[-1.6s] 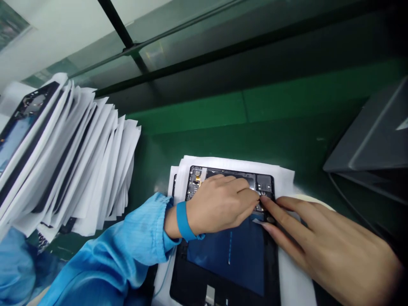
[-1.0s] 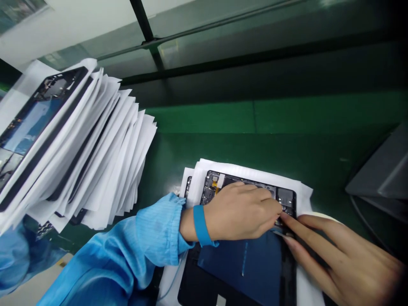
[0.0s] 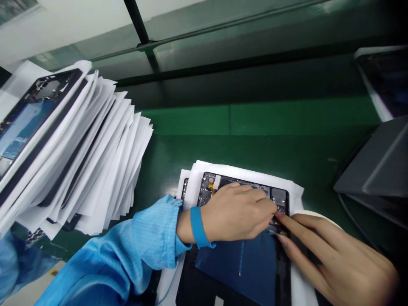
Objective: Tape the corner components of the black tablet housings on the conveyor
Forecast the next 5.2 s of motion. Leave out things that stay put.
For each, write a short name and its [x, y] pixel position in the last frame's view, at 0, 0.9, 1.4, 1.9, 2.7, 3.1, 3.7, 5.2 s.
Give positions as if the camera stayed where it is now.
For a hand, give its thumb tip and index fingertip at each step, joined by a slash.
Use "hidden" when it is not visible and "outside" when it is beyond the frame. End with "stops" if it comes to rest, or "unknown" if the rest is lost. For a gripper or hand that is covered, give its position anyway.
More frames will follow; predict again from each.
tweezers: [278, 235] [278, 235] [279, 232] [281, 231] [280, 232] [279, 233] [290, 213] [287, 211]
right hand: [284, 235]/[276, 217] [284, 236]/[274, 215] [284, 231]/[278, 215] [285, 230]/[281, 212] [284, 229]/[281, 214] [283, 230]/[281, 216] [290, 215]/[291, 213] [293, 217]/[286, 208]

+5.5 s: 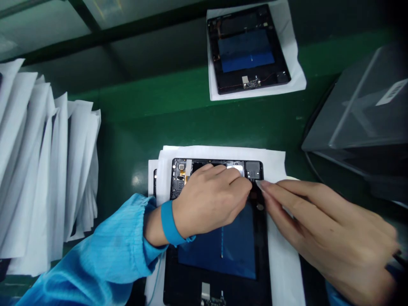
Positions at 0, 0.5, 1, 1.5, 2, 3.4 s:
black tablet housing on white sheet: [247, 49] [247, 49] [247, 49] [247, 49] [247, 49] [184, 65]
tweezers: [263, 188] [257, 188] [258, 187] [257, 187] [259, 190] [289, 212]
left hand: [248, 189]/[239, 193] [249, 189]/[240, 193] [249, 189]/[239, 193] [249, 189]/[240, 193] [246, 191]/[236, 193] [183, 75]/[182, 85]
right hand: [266, 192]/[260, 185] [263, 192]/[258, 185] [266, 191]/[262, 184] [259, 190]/[257, 183] [256, 195]/[255, 187] [276, 213]/[271, 196]

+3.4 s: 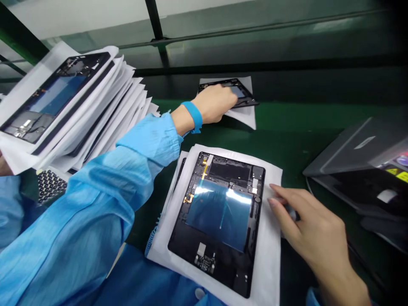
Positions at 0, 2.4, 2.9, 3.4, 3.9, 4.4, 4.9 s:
black tablet housing on white sheet: [231, 93] [220, 203] stops
tweezers: [280, 201] [220, 160] [208, 144] [210, 146] [211, 146] [210, 148] [210, 151]
right hand: [270, 201]/[270, 189] [214, 161]/[214, 157] [203, 146]/[206, 146] [211, 147]/[211, 147] [209, 146]/[210, 146] [209, 148]/[211, 148] [207, 150]/[208, 150]

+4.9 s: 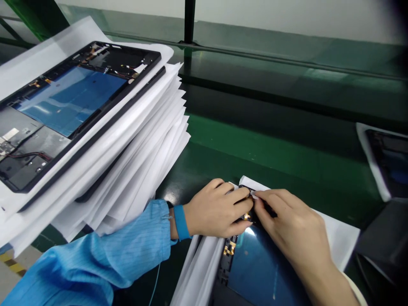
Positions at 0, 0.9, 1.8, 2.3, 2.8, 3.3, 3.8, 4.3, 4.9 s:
tweezers: [261, 201] [359, 274] [362, 278] [349, 274] [343, 271] [341, 268] [331, 266] [331, 269] [311, 267]
left hand: [252, 222]/[249, 203] [246, 211]/[257, 198] [311, 256]/[294, 242] [320, 247]/[304, 247] [327, 243]/[310, 245] [325, 243]/[306, 241] [320, 242]/[302, 240] [322, 246]/[304, 246] [321, 257]/[308, 249]
right hand: [258, 198]/[254, 196] [348, 275]/[342, 256] [360, 276]/[353, 262] [351, 271]/[336, 250] [345, 267]/[338, 248] [343, 265]/[336, 244] [335, 262]/[329, 242] [334, 267]/[325, 246] [312, 270]/[310, 245]

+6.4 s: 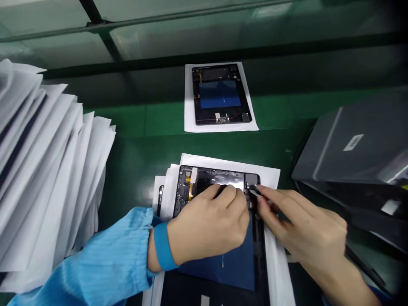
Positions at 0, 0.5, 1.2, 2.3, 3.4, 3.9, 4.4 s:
tweezers: [261, 197] [258, 197] [257, 197] [254, 206] [252, 210] stops
left hand: [243, 214]/[243, 201] [242, 213]/[240, 204] [243, 214]/[241, 204] [244, 213]/[243, 197] [245, 200]/[237, 199] [251, 199]/[242, 199] [245, 199]/[238, 200]
right hand: [260, 197]/[257, 190] [259, 197]/[257, 191] [258, 198]/[256, 192] [258, 208]/[251, 195] [256, 213]/[250, 202] stops

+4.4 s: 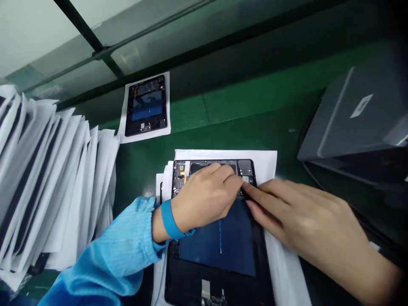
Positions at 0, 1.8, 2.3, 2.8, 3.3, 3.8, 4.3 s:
black tablet housing on white sheet: [146, 105] [228, 244] [227, 223] [224, 229] stops
tweezers: [247, 197] hidden hidden hidden [192, 163] [194, 167] [191, 169]
small piece of white tape: hidden hidden outside [305, 195] [183, 166] [189, 168] [187, 168]
left hand: [238, 187]/[234, 189] outside outside [191, 234]/[182, 233] [193, 201]/[189, 174] [189, 195]/[190, 174] [188, 193]/[191, 175]

